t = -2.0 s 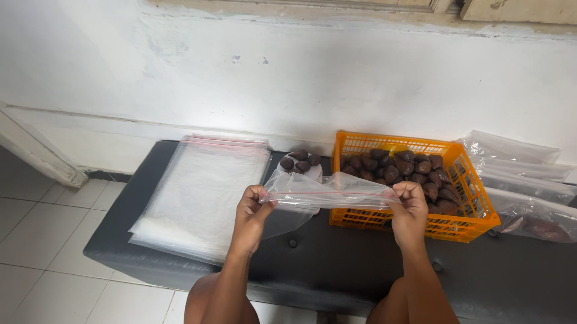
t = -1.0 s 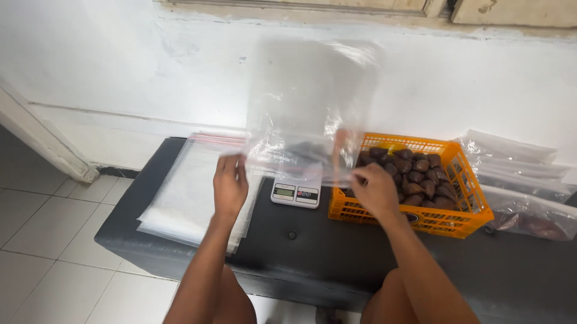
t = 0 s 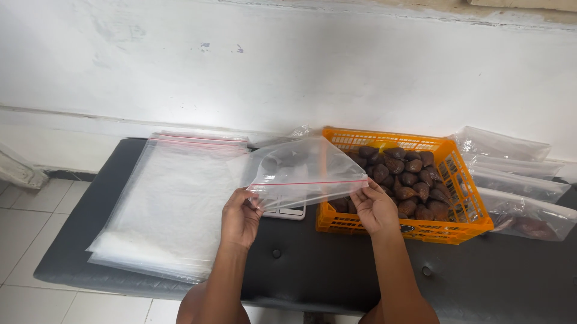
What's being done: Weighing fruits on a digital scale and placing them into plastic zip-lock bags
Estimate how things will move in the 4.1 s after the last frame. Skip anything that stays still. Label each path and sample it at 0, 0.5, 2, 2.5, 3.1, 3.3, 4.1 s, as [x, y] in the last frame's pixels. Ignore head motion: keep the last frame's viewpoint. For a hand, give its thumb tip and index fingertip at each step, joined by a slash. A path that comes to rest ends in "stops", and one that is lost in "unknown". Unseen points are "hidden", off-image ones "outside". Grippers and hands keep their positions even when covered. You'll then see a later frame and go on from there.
clear zip-lock bag with red seal: [305, 176] [299, 178] [308, 197] [316, 187] [308, 182] [308, 185] [313, 213]
left hand: [253, 194]/[250, 193] [238, 200]/[234, 197] [253, 209]/[253, 214] [258, 215]/[254, 209] [243, 211]/[237, 196] [242, 209]/[237, 194] [247, 216]/[244, 217]
right hand: [364, 185]/[365, 178] [365, 183]/[368, 191] [365, 196]/[363, 207] [377, 210]/[371, 209] [367, 200]/[375, 195] [371, 202]/[375, 197] [377, 202]/[376, 208]

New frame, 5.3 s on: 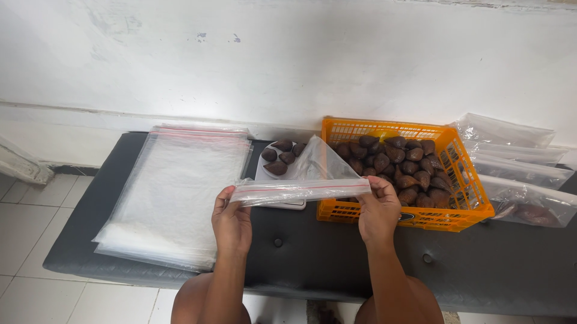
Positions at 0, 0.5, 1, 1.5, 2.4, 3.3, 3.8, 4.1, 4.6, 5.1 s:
clear zip-lock bag with red seal: [307, 182] [311, 186] [306, 186] [315, 194] [313, 192] [303, 176] [306, 179] [310, 173] [313, 195] [314, 194]
left hand: [242, 201]/[233, 188] [239, 203]/[237, 188] [232, 198]/[226, 195] [254, 213]/[255, 195] [245, 210]/[244, 200] [237, 203]/[229, 191] [237, 202]/[231, 186] [242, 202]/[241, 189] [254, 202]/[253, 203] [243, 199]/[243, 200]
right hand: [360, 185]/[367, 181] [373, 188]/[372, 175] [369, 191]/[372, 181] [373, 192]/[376, 184] [388, 196]/[380, 191] [367, 192]/[368, 188] [363, 200]/[371, 181] [375, 193]/[383, 184] [372, 189]/[368, 187] [387, 191]/[380, 194]

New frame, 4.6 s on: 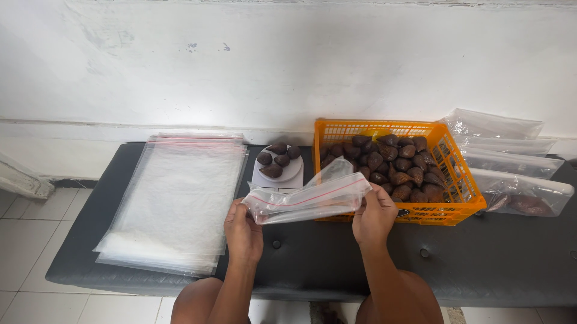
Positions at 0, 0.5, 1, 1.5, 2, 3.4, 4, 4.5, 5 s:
clear zip-lock bag with red seal: [308, 196] [308, 195] [297, 179] [287, 186] [308, 189] [296, 180] [299, 180] [311, 195] [313, 181]
left hand: [250, 205]/[249, 206] [240, 202]/[239, 204] [237, 206]/[235, 196] [229, 207]/[220, 196] [254, 207]/[250, 196] [261, 200]/[257, 188] [257, 201]/[252, 193] [255, 209]/[242, 193] [250, 214]/[243, 202]
right hand: [365, 188]/[361, 186] [380, 189]/[373, 192] [366, 188]/[367, 176] [354, 197]/[354, 183] [366, 199]/[360, 180] [360, 201]/[357, 193] [359, 198]/[363, 188] [371, 192]/[375, 186] [373, 192]/[380, 186]

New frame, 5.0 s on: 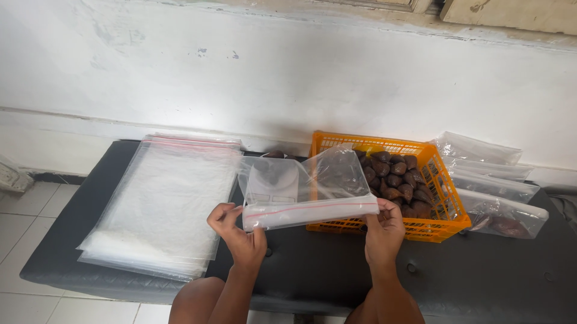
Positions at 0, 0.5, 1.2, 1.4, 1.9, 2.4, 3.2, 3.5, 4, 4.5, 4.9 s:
clear zip-lock bag with red seal: [311, 192] [321, 187] [313, 217] [312, 220] [290, 249] [278, 267] [281, 266] [284, 264] [278, 264] stops
brown teardrop-shaped snake fruit: [267, 178] [267, 178] [267, 178] [267, 178] [267, 178] [267, 178] [267, 178] [267, 178] [266, 186] [284, 250] [285, 248]
left hand: [248, 221]/[243, 208] [263, 209]/[261, 192] [262, 209]/[256, 220] [258, 214]/[253, 227] [316, 262]/[309, 258] [284, 282]/[273, 255] [262, 261]/[257, 253] [260, 256]/[259, 248] [258, 256]/[252, 251] [259, 252]/[255, 250] [262, 257]/[256, 254]
right hand: [367, 206]/[374, 201] [382, 210]/[386, 206] [371, 214]/[367, 218] [365, 214]/[375, 231] [326, 221]/[332, 230] [292, 256]/[294, 257] [279, 250]/[276, 234] [269, 195]/[267, 176] [271, 194]/[268, 187] [288, 262]/[285, 249] [285, 249]/[286, 247]

